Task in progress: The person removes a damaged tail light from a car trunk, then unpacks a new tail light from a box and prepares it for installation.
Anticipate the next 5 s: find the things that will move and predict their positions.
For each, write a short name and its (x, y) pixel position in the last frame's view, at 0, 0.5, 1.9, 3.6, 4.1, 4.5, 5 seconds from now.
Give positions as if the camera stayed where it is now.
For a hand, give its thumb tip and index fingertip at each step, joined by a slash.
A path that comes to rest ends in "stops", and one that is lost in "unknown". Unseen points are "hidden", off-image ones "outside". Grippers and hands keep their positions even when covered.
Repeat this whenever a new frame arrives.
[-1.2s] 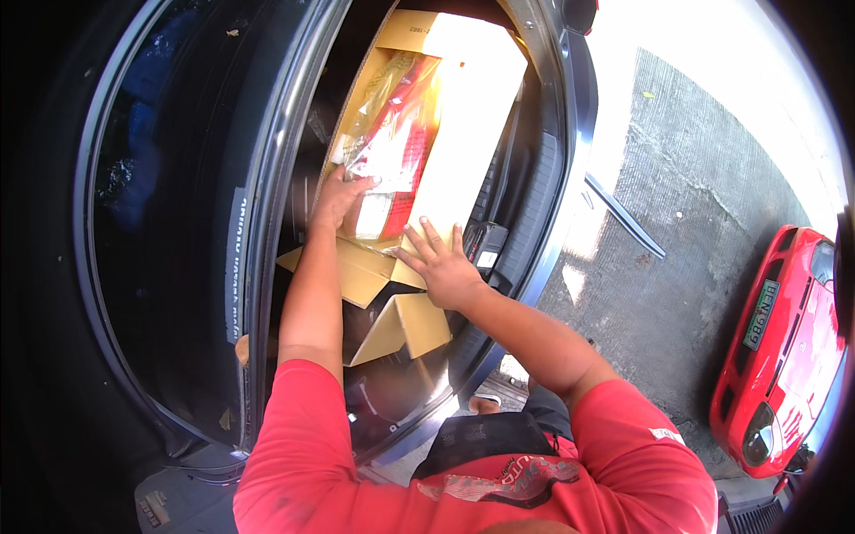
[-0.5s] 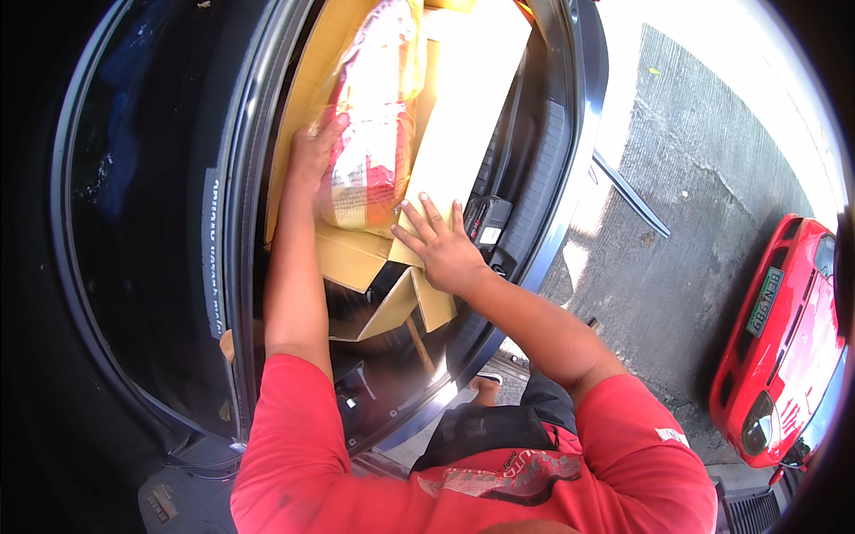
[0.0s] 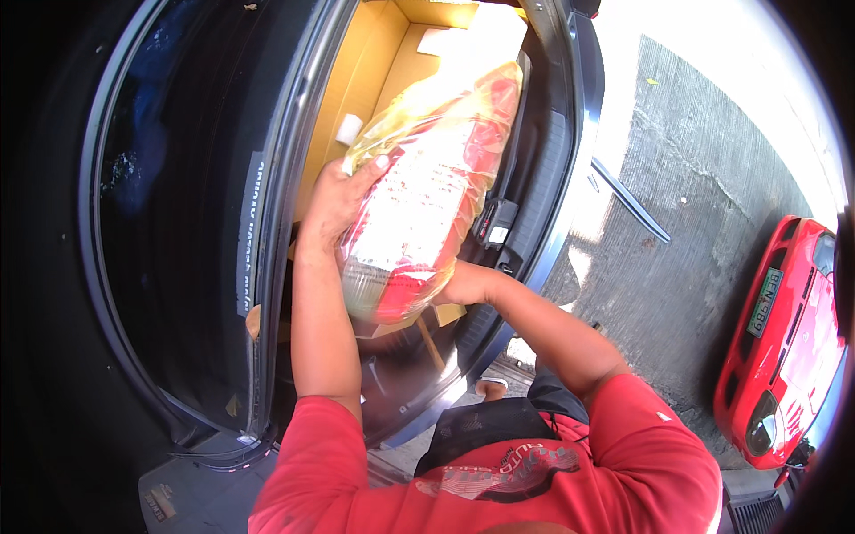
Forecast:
red tail light: (427, 200) (501, 258) outside hidden hidden outside outside
yellowish clear plastic bag: (422, 198) (488, 241) outside (336, 298) (301, 346) outside outside
left hand: (389, 164)/(387, 158) (472, 329)/(463, 259) outside/(710, 526) (328, 283)/(300, 262) (383, 337)/(360, 304) outside outside
right hand: (423, 299)/(397, 273) (499, 375)/(477, 318) outside outside unknown

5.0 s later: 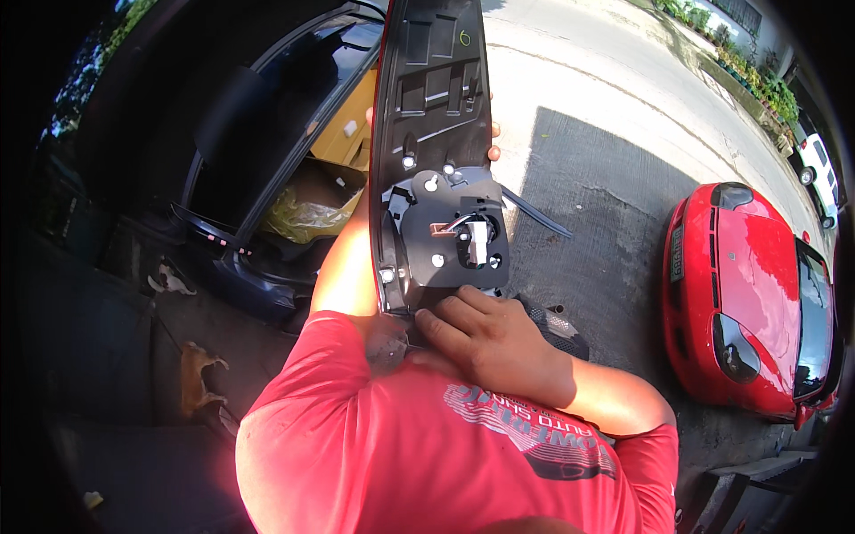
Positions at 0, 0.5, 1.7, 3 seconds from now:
red tail light: (436, 174) (363, 244) (320, 284) (263, 400)
left hand: (354, 116)/(473, 101) (281, 194)/(386, 154) (237, 266)/(294, 187) (222, 421)/(244, 364)
right hand: (432, 355)/(429, 321) (438, 309)/(420, 265) (446, 296)/(432, 272) (302, 376)/(290, 341)

